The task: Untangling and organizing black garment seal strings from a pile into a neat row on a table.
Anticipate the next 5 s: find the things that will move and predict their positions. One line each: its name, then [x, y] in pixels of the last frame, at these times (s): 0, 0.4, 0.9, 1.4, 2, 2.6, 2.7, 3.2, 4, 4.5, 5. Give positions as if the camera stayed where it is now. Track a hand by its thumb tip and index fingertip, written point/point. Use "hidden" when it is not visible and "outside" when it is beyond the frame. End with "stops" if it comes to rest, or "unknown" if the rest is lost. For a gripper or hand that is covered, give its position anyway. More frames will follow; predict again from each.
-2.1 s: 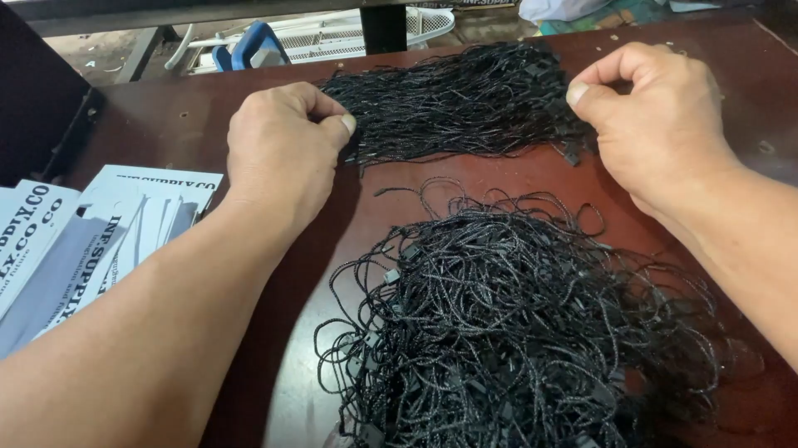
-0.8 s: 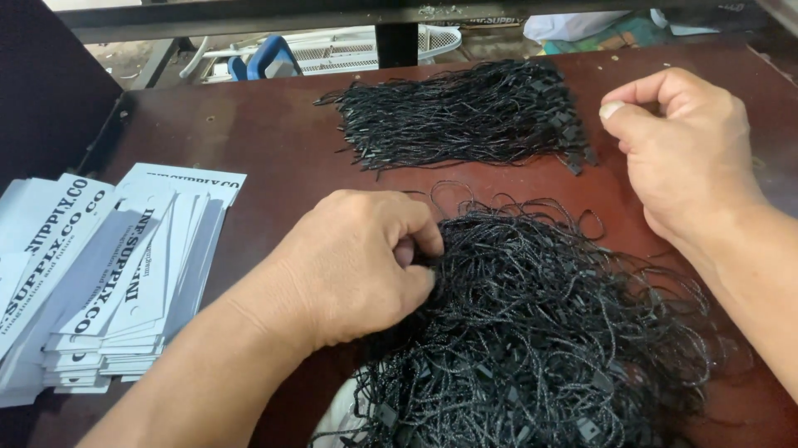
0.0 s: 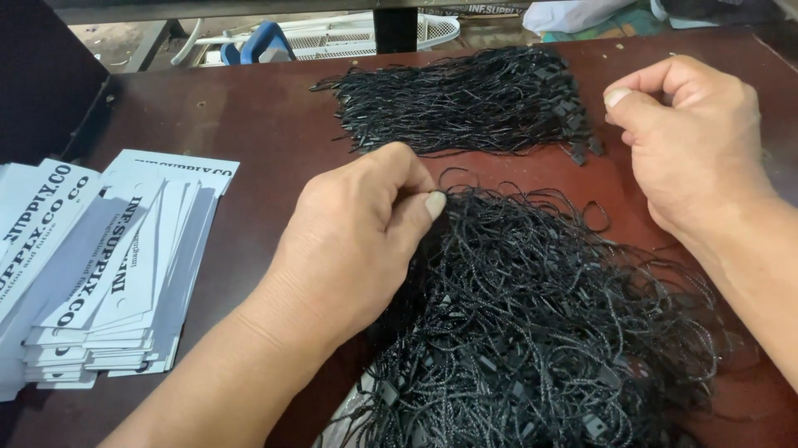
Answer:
black seal string: hidden hidden hidden [425, 225] [416, 194] [453, 193] [458, 198] [462, 215] [529, 148] [502, 128] [477, 105]
left hand: [429, 197]/[417, 209] [426, 237]/[414, 236] [429, 271]/[396, 251] [412, 233]/[394, 238] [400, 188]/[402, 193] [438, 197]/[453, 173] [440, 197]/[458, 187] [471, 196]/[471, 216] [506, 162]/[485, 206] [378, 131]/[399, 159] [360, 113]/[355, 134]
right hand: [614, 102]/[611, 103] [611, 113]/[602, 109] [611, 114]/[600, 109] [608, 113]/[600, 111] [608, 102]/[606, 104] [485, 223]/[480, 206] [479, 220]/[479, 206] [465, 195]/[463, 156] [556, 113]/[559, 113] [620, 110]/[622, 110] [589, 86]/[593, 91]

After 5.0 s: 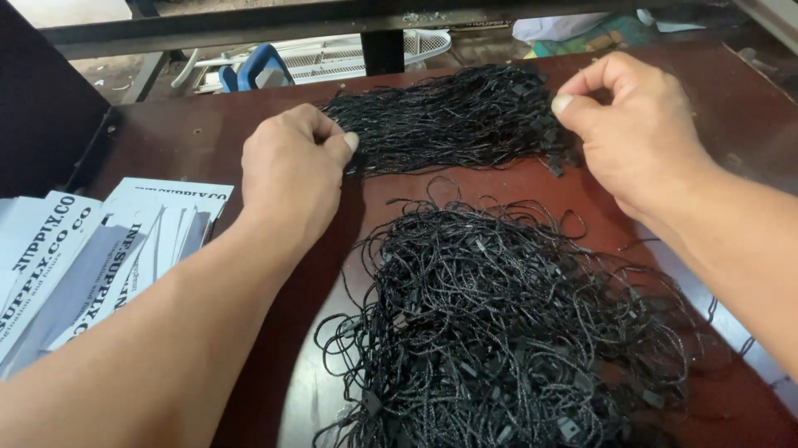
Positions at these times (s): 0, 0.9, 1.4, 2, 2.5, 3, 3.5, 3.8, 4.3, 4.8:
black seal string: hidden hidden hidden [461, 221] [461, 223] [478, 206] [511, 141] [474, 129] [457, 119] [454, 126]
left hand: [345, 137]/[341, 157] [341, 139]/[351, 144] [419, 176]/[428, 167] [448, 226]/[444, 236] [451, 210]/[441, 238] [441, 183]/[408, 119] [434, 160]/[442, 198] [343, 149]/[367, 157] [344, 134]/[352, 147] [348, 142]/[354, 149]
right hand: [561, 102]/[566, 107] [548, 111]/[546, 114] [582, 112]/[575, 107] [597, 100]/[588, 91] [465, 246]/[470, 232] [491, 191]/[500, 196] [585, 109]/[593, 107] [596, 113]/[597, 113] [567, 105]/[563, 107] [559, 105]/[553, 113]

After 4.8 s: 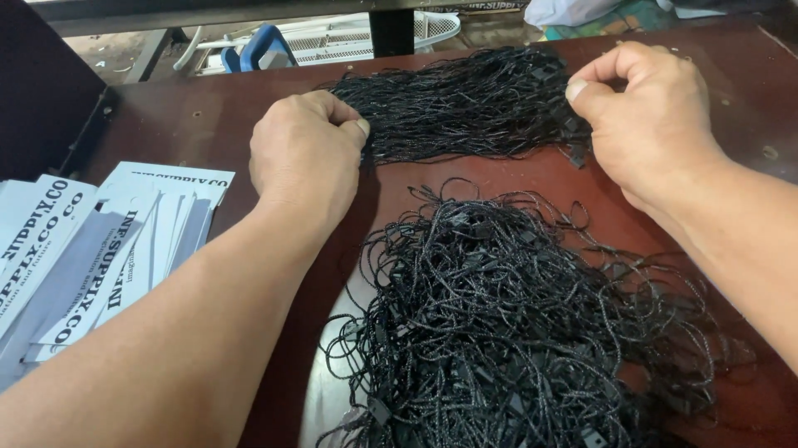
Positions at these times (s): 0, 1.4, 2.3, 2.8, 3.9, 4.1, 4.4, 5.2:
left hand: [355, 126]/[361, 135] [323, 110]/[315, 101] [311, 146]/[297, 140] [311, 125]/[296, 117] [421, 232]/[419, 229] [417, 228]/[420, 225] [419, 226]/[420, 226] [402, 214]/[414, 211]
right hand: [581, 90]/[574, 99] [639, 60]/[625, 75] [739, 72]/[651, 76] [676, 85]/[657, 78] [587, 239]/[587, 255] [578, 273]/[559, 264] [588, 234]/[585, 246] [600, 226]/[577, 221]

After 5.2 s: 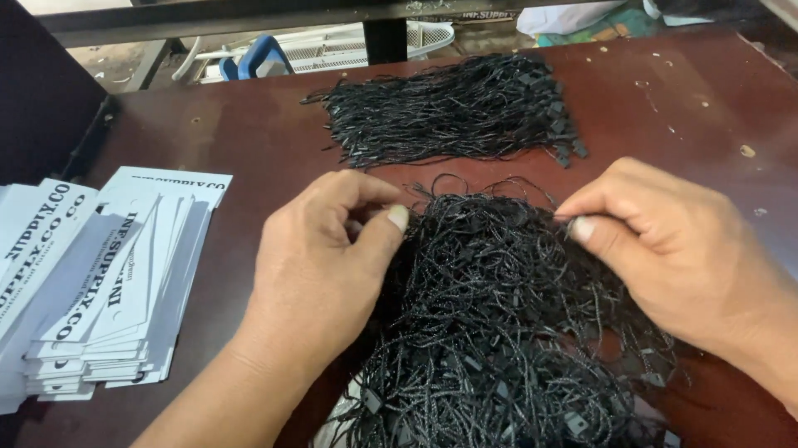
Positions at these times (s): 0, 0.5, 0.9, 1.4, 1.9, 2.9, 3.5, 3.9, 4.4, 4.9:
black seal string: hidden hidden hidden hidden hidden [417, 210] [453, 213] [454, 208] [458, 198] [495, 180]
left hand: [393, 214]/[404, 211] [386, 208]/[395, 206] [387, 212]/[397, 214] [414, 236]/[414, 224] [414, 239]/[418, 240] [395, 209]/[387, 221] [444, 202]/[442, 183] [440, 204]/[440, 201] [410, 216]/[438, 207] [486, 189]/[482, 210]
right hand: [583, 225]/[562, 220] [597, 248]/[578, 238] [598, 218]/[596, 207] [524, 213]/[505, 195] [516, 195]/[501, 184] [513, 213]/[502, 196] [464, 201]/[469, 200] [465, 209]/[471, 207] [494, 211]/[487, 200] [488, 148]/[485, 131]

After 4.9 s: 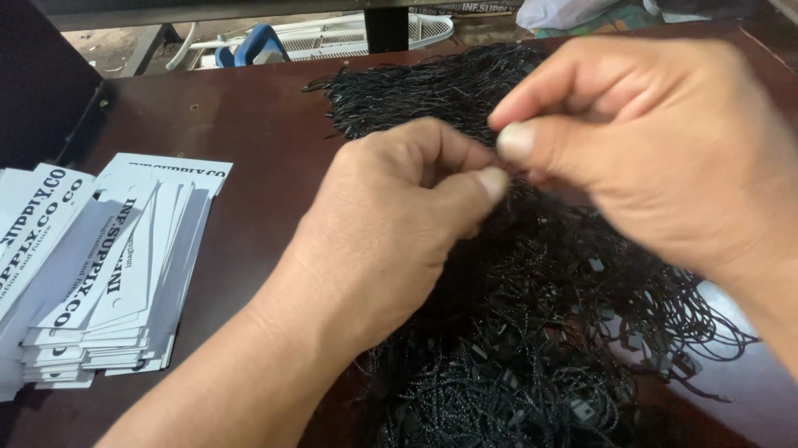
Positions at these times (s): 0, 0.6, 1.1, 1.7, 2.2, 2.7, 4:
black seal string: [506, 168] [508, 173] [578, 147] [517, 130] [469, 115] [463, 115] hidden
left hand: [498, 176]/[493, 197] [396, 185]/[404, 220] [610, 157]/[588, 134] [383, 171]/[394, 207] [333, 128]/[341, 143] [350, 124]/[353, 138] [313, 217]/[305, 174]
right hand: [499, 137]/[496, 119] [598, 129]/[602, 130] [541, 87]/[547, 103] [649, 70]/[655, 58] [593, 92]/[599, 92] [574, 93]/[577, 103] [614, 56]/[612, 72]

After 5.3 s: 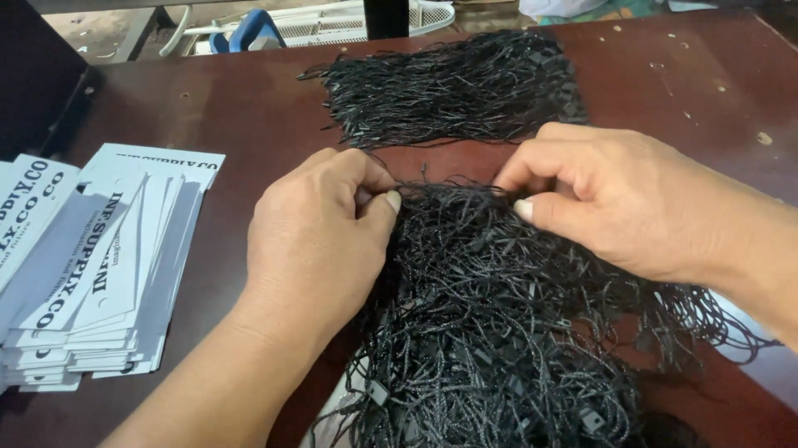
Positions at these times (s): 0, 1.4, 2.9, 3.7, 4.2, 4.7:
black seal string: [501, 197] [576, 173] [579, 147] [470, 103] [464, 93] [462, 76]
left hand: [385, 200]/[389, 207] [579, 181]/[581, 151] [537, 176]/[531, 207] [342, 105]/[355, 116] [350, 95]/[355, 108] [351, 73]/[355, 85]
right hand: [524, 206]/[505, 204] [567, 155]/[574, 146] [621, 97]/[610, 82] [595, 91]/[593, 95] [577, 83]/[576, 93] [572, 66]/[568, 76]

